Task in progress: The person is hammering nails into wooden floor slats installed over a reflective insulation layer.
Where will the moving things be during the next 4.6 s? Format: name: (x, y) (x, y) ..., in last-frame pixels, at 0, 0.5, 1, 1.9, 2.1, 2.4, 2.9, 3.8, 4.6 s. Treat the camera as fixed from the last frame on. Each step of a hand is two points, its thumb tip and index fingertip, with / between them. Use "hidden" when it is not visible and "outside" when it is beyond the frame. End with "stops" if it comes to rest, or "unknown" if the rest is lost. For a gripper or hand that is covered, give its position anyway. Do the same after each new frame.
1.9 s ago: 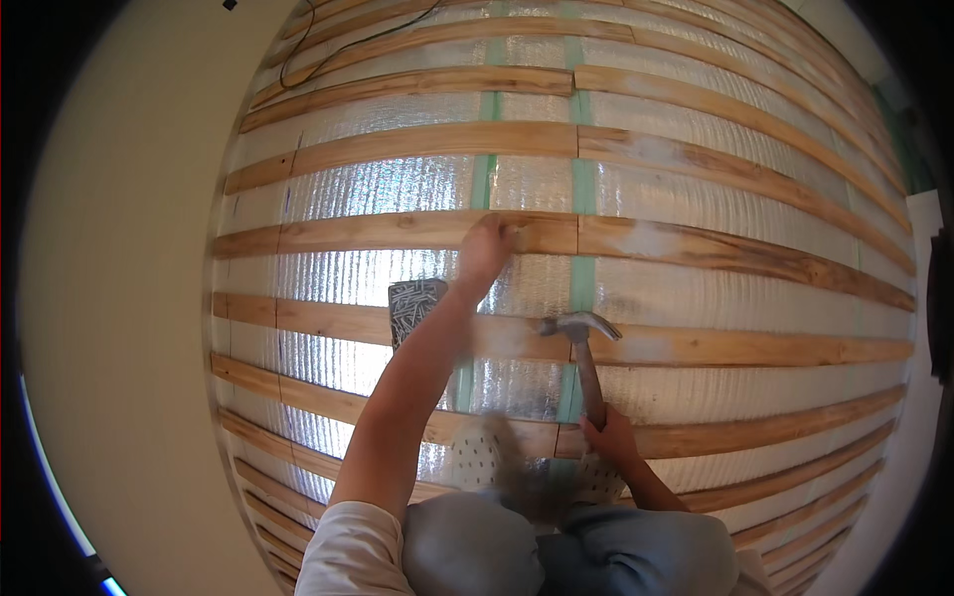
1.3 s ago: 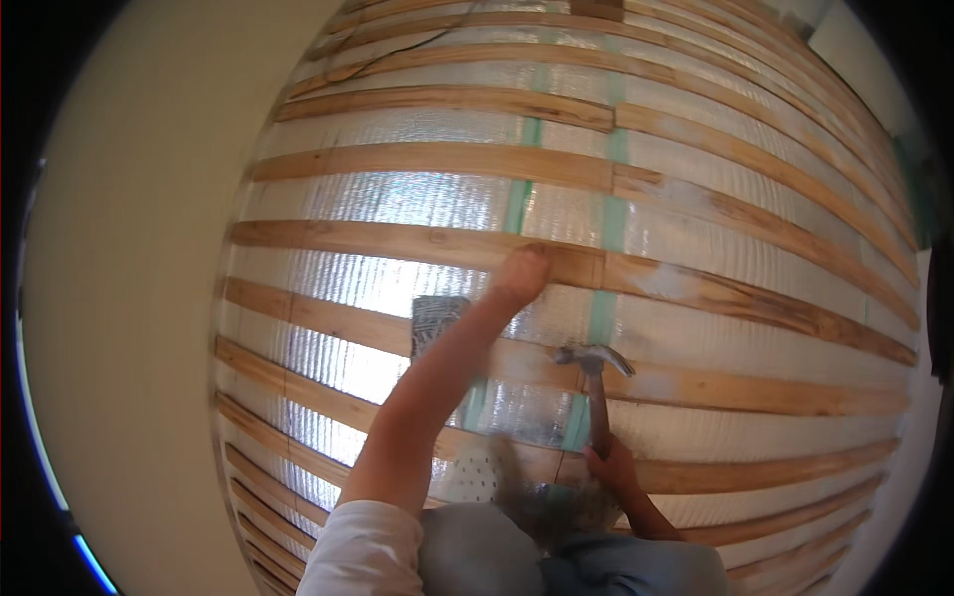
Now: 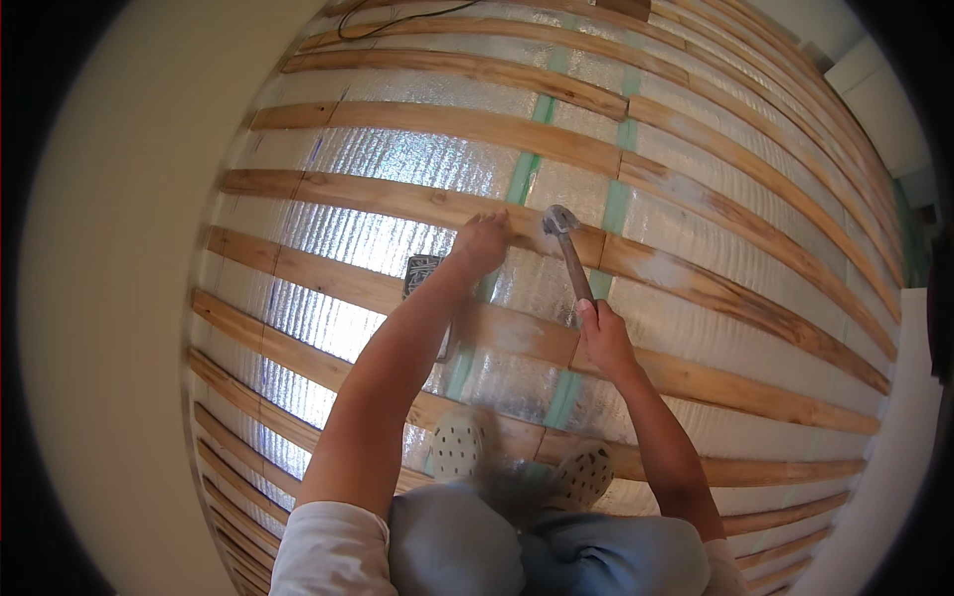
claw hammer: (572, 264) (590, 303) (584, 341) (585, 338) (583, 341) (585, 343) (586, 348) (577, 276) (606, 339)
left hand: (499, 240)/(508, 224) (471, 230)/(471, 223) (437, 276)/(436, 276) (429, 269)/(424, 268) (455, 242)/(449, 238) (530, 230)/(528, 224) (539, 226)/(535, 224) (542, 239)/(537, 234) (564, 177)/(581, 154)
right hand: (583, 306)/(587, 319) (600, 344)/(602, 360) (590, 383)/(595, 392) (592, 381)/(596, 393) (588, 384)/(592, 392) (589, 386)/(593, 394) (588, 389)/(591, 397) (586, 323)/(587, 340) (600, 381)/(597, 395)

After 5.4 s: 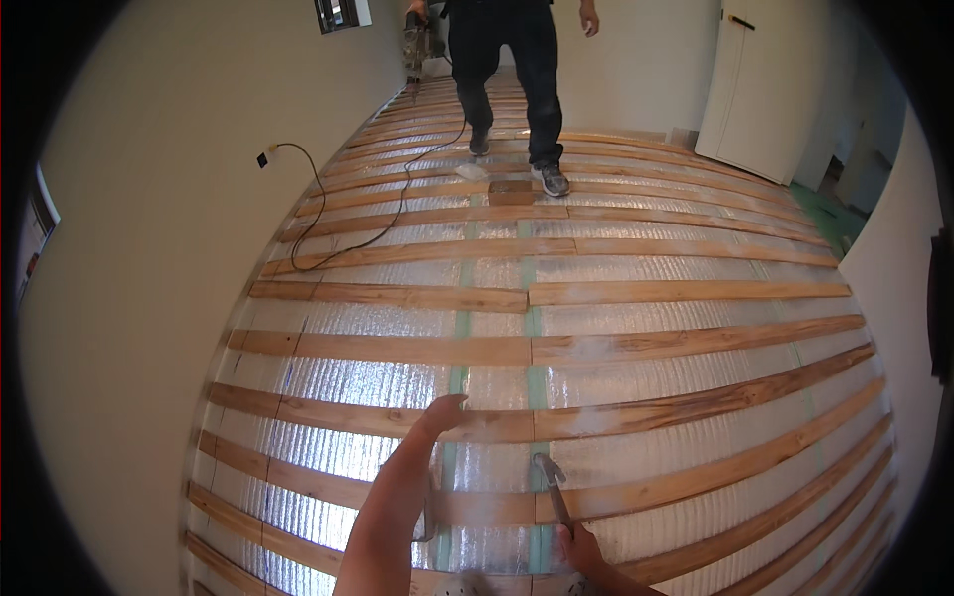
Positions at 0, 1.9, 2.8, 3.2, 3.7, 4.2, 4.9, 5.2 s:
claw hammer: (556, 496) (543, 435) (540, 428) (521, 435) (550, 411) (549, 437) (564, 486) (559, 485)
left hand: (468, 415)/(465, 401) (433, 442)/(432, 410) (433, 443)/(431, 410) (433, 442)/(432, 414) (433, 442)/(430, 411) (440, 434)/(435, 406) (429, 440)/(428, 409) (429, 438)/(428, 406)
right hand: (560, 527)/(566, 535) (553, 474)/(548, 486) (543, 466)/(543, 476) (537, 467)/(546, 479) (542, 460)/(544, 472) (550, 468)/(547, 475) (573, 515)/(578, 531) (569, 517)/(578, 528)

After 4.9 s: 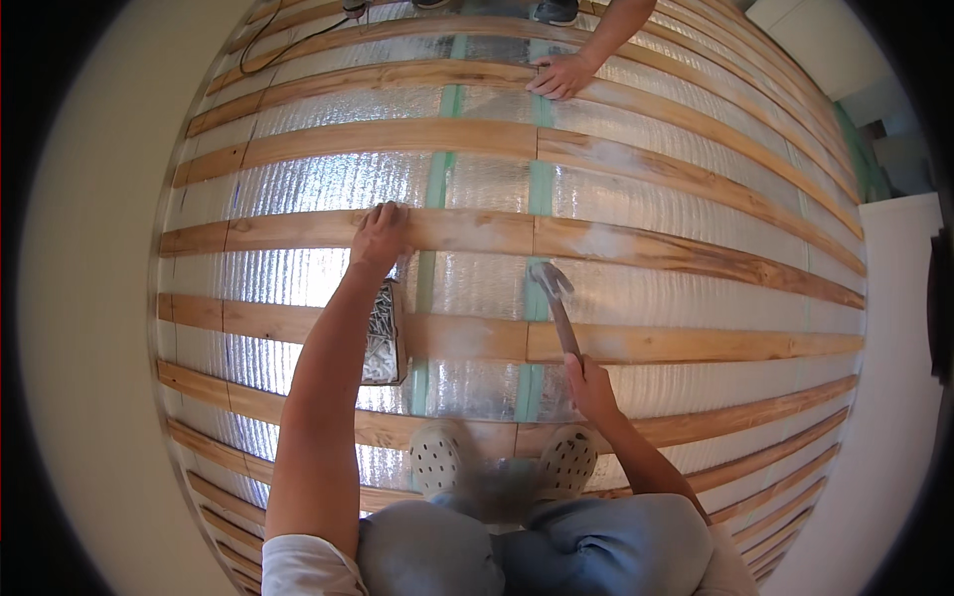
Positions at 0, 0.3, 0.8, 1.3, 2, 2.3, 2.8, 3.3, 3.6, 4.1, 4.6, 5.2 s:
claw hammer: (562, 319) (556, 316) (565, 362) (560, 361) (575, 355) (562, 360) (582, 357) (577, 350) (571, 349) (571, 356) stops
left hand: (404, 248)/(404, 210) (404, 246)/(404, 205) (404, 247)/(405, 211) (398, 244)/(399, 221) (417, 245)/(415, 207) (400, 246)/(399, 212) (427, 244)/(424, 204) (416, 245)/(415, 206) (409, 241)/(407, 209) (411, 236)/(411, 220) (403, 240)/(403, 225) (350, 256)/(348, 256)
right hand: (570, 358)/(572, 376) (565, 358)/(571, 371) (561, 411)/(571, 414) (556, 408)/(566, 409) (568, 407)/(575, 408) (561, 407)/(570, 407) (576, 405)/(582, 409) (570, 402)/(577, 402) (567, 404)/(573, 403) (567, 406)/(575, 410) stops

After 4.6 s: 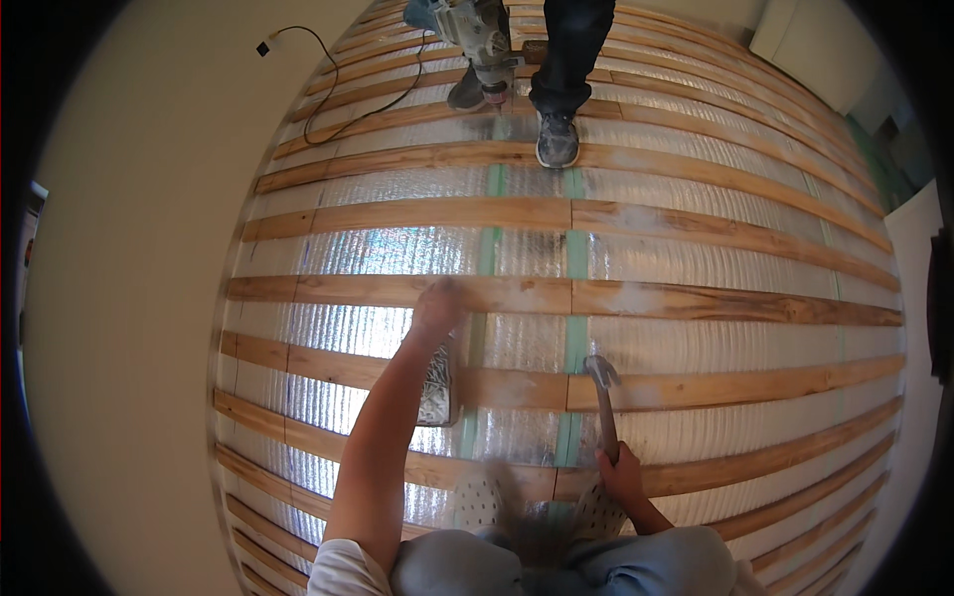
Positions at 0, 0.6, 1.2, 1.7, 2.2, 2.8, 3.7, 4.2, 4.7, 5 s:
claw hammer: (605, 407) (604, 408) (613, 408) (605, 408) (602, 405) (618, 385) (542, 329) (565, 341) hidden hidden
left hand: (457, 304)/(457, 291) (410, 315)/(408, 315) (426, 392)/(429, 389) (440, 408)/(440, 407) (440, 409)/(436, 406) (433, 283)/(433, 282) (432, 265)/(428, 268) (457, 257)/(465, 256) (452, 263)/(461, 265) (460, 267)/(459, 277)
right hand: (600, 453)/(609, 456) (599, 451)/(608, 457) (607, 450)/(612, 457) (600, 453)/(607, 458) (598, 451)/(605, 458) (635, 422)/(649, 419) (545, 328)/(550, 324) (551, 311)/(557, 311) (536, 331)/(536, 329) (539, 335)/(539, 335)

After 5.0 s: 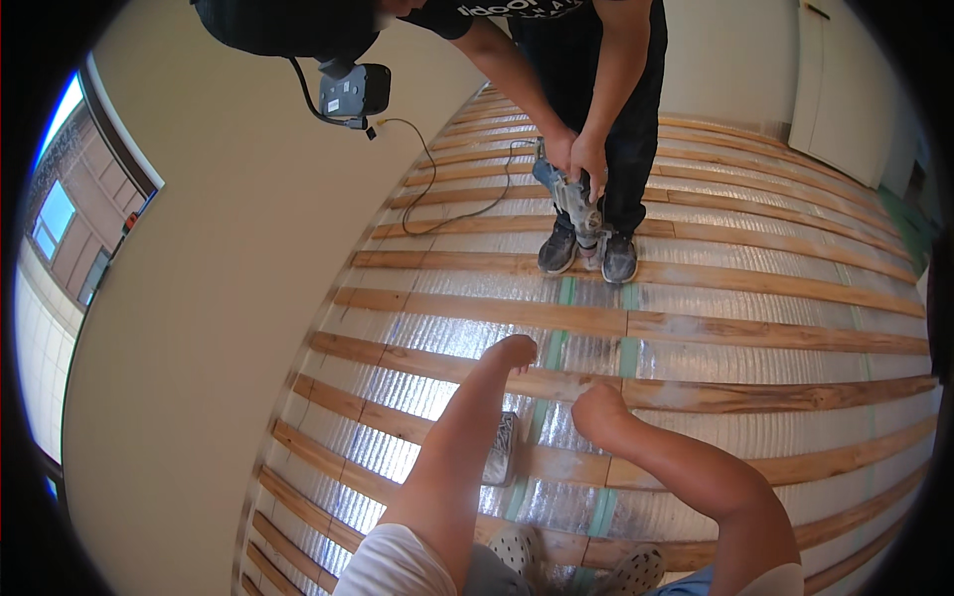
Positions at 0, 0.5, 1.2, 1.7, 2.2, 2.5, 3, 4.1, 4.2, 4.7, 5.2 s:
left hand: (531, 359)/(529, 368) (538, 355)/(536, 367) (526, 359)/(524, 360) (522, 363)/(519, 363) (503, 367)/(496, 368) (491, 372)/(484, 377) (492, 372)/(486, 374) (502, 369)/(501, 373) stops

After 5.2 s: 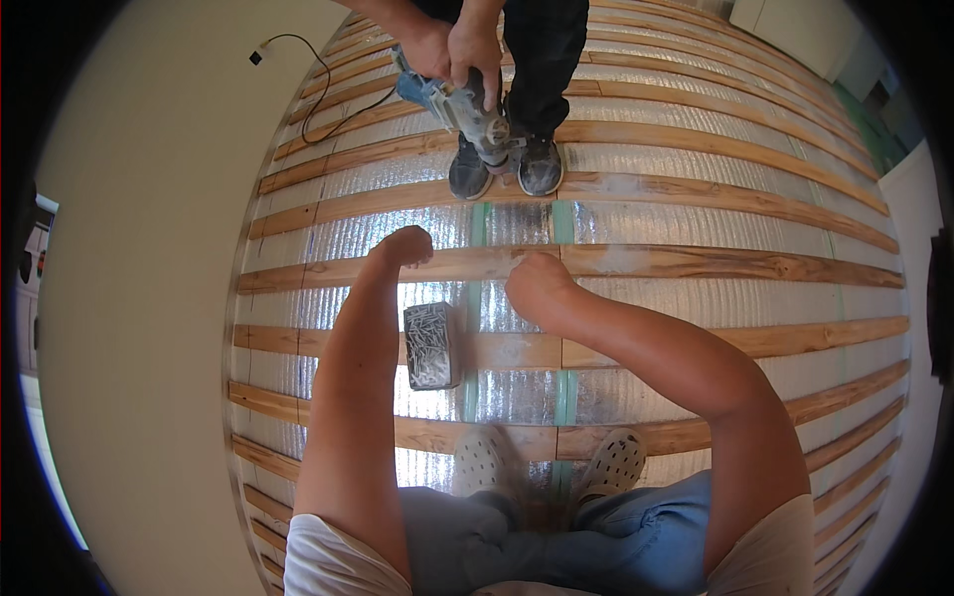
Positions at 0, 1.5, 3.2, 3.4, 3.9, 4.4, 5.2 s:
claw hammer: hidden hidden (531, 294) (560, 296) (632, 335) (569, 284) (556, 284)
clear plastic box of nails: (431, 346) (431, 346) (431, 346) (427, 344) (429, 340) (409, 316) (423, 269)
left hand: (426, 258)/(422, 263) (425, 260)/(422, 264) (402, 312)/(401, 311) (449, 324)/(416, 316) (464, 336)/(413, 316) (429, 317)/(388, 286) (437, 273)/(406, 244)
right hand: (531, 298)/(530, 300) (532, 298)/(533, 301) (547, 296)/(553, 297) (581, 299)/(585, 297) (645, 366)/(652, 367) (577, 317)/(588, 313) (570, 324)/(577, 322)

